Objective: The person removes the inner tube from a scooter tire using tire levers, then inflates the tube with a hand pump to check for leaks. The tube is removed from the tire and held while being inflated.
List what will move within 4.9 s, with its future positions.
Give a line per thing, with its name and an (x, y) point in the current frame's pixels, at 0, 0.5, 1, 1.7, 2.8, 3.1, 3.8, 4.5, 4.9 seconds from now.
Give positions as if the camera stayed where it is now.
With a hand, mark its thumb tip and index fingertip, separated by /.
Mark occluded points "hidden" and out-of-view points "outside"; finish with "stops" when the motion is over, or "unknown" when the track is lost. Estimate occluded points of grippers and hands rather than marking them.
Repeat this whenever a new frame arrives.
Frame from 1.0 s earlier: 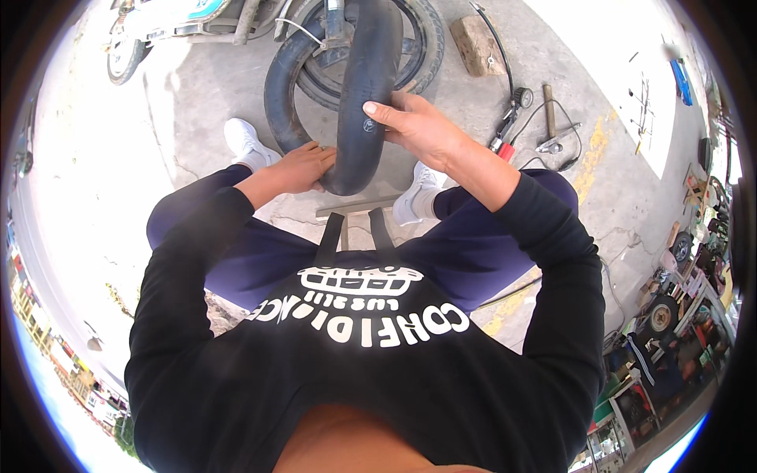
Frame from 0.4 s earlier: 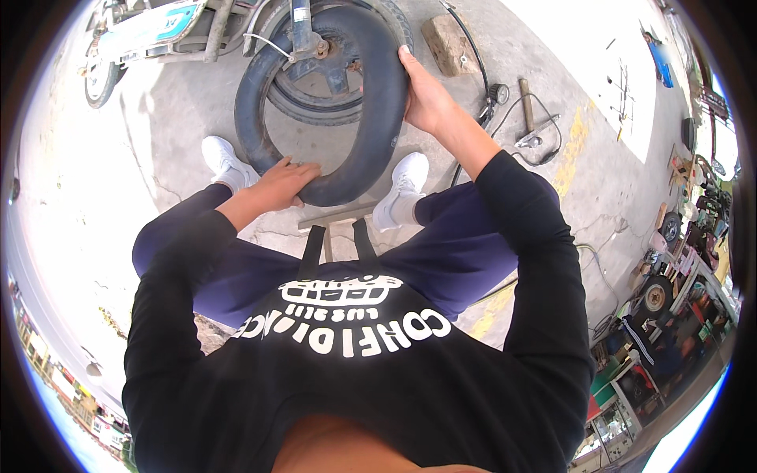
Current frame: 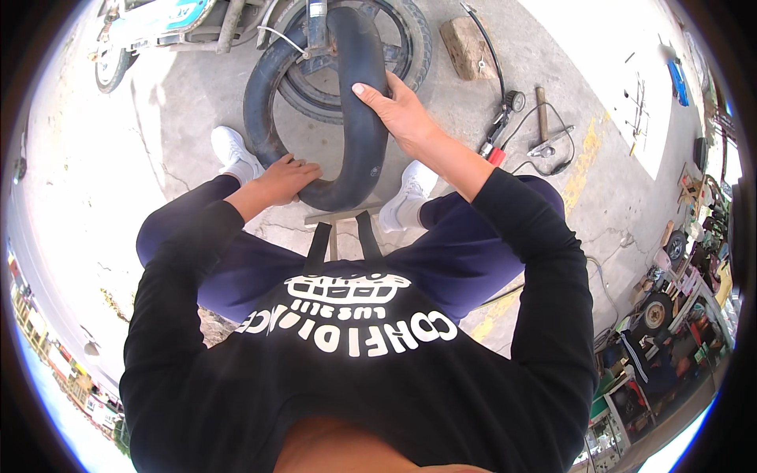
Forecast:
black rubber inner tube: (319, 109) (316, 109) (317, 111) (353, 108) (387, 74) (412, 65) (414, 59) (333, 94) (322, 86)
left hand: (293, 198)/(320, 173) (293, 172)/(301, 148) (287, 158)/(292, 130) (246, 125)/(274, 122) (343, 114)/(331, 76) (393, 105)/(346, 69) (419, 95)/(350, 65) (219, 116)/(244, 91) (210, 134)/(239, 111)
right hand: (358, 85)/(365, 74) (354, 91)/(379, 60) (367, 88)/(360, 58) (419, 72)/(454, 46) (434, 71)/(463, 57) (456, 67)/(445, 70) (450, 80)/(456, 75) (422, 53)/(424, 60) (432, 47)/(412, 56)

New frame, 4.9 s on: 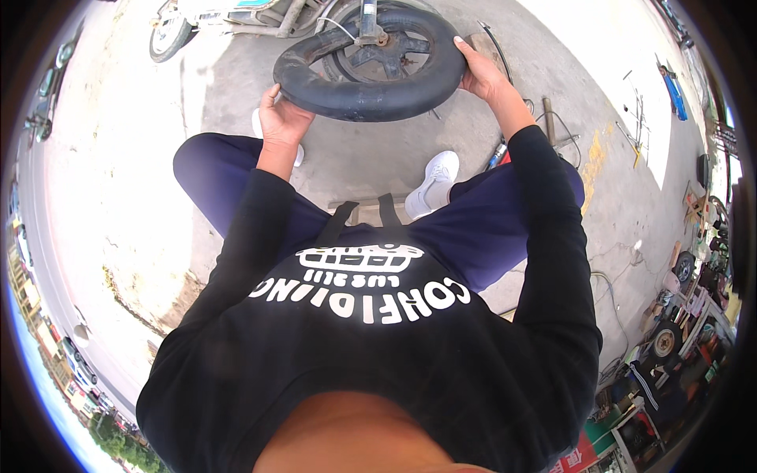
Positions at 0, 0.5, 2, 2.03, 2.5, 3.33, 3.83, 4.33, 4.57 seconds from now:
black rubber inner tube: (369, 64) (376, 88) (382, 83) (380, 85) (382, 71) (382, 80) stops
left hand: (275, 77)/(300, 69) (337, 132)/(330, 130) (339, 88)/(344, 60) (342, 93)/(349, 64) (342, 59)/(346, 37) (160, 181)/(146, 154) outside/(191, 4) (165, 68)/(183, 68) (202, 44)/(220, 42)
right hand: (456, 39)/(440, 48) (411, 118)/(428, 111) (420, 111)/(417, 97) (417, 118)/(415, 107) (383, 101)/(384, 96) (379, 129)/(358, 133) (491, 375)/(483, 364) (399, 384)/(396, 370) (419, 402)/(421, 389)

